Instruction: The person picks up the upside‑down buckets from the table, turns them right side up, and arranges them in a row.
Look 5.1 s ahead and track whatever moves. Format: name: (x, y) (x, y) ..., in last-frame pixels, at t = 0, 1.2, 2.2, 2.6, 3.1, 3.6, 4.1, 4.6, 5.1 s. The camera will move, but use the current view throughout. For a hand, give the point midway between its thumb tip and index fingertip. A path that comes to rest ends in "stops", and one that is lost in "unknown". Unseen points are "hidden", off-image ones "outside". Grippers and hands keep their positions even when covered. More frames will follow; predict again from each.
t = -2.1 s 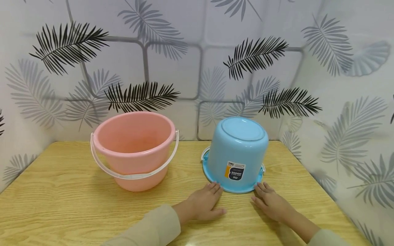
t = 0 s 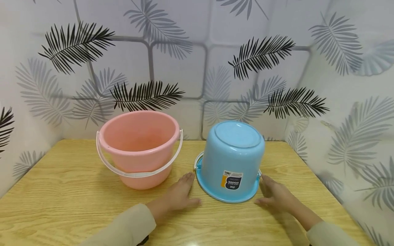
blue plastic bucket: (231, 162) (228, 165) (227, 167) (228, 160) (231, 144) (232, 144) (232, 147) (233, 149) (236, 146)
left hand: (199, 181) (201, 174) (198, 177) (198, 172) (201, 161) (199, 152) (198, 148) (198, 144) (200, 139)
right hand: (254, 181) (247, 180) (249, 183) (251, 179) (255, 167) (261, 160) (264, 154) (265, 148) (268, 144)

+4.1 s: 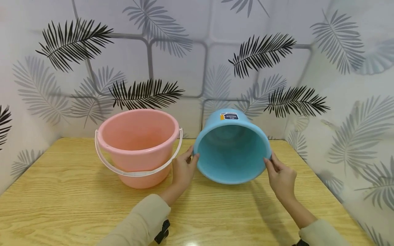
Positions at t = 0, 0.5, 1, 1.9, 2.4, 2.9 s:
left hand: (198, 147) (198, 143) (199, 138) (202, 135) (201, 132) (201, 153)
right hand: (264, 153) (265, 147) (268, 143) (265, 140) (263, 136) (265, 146)

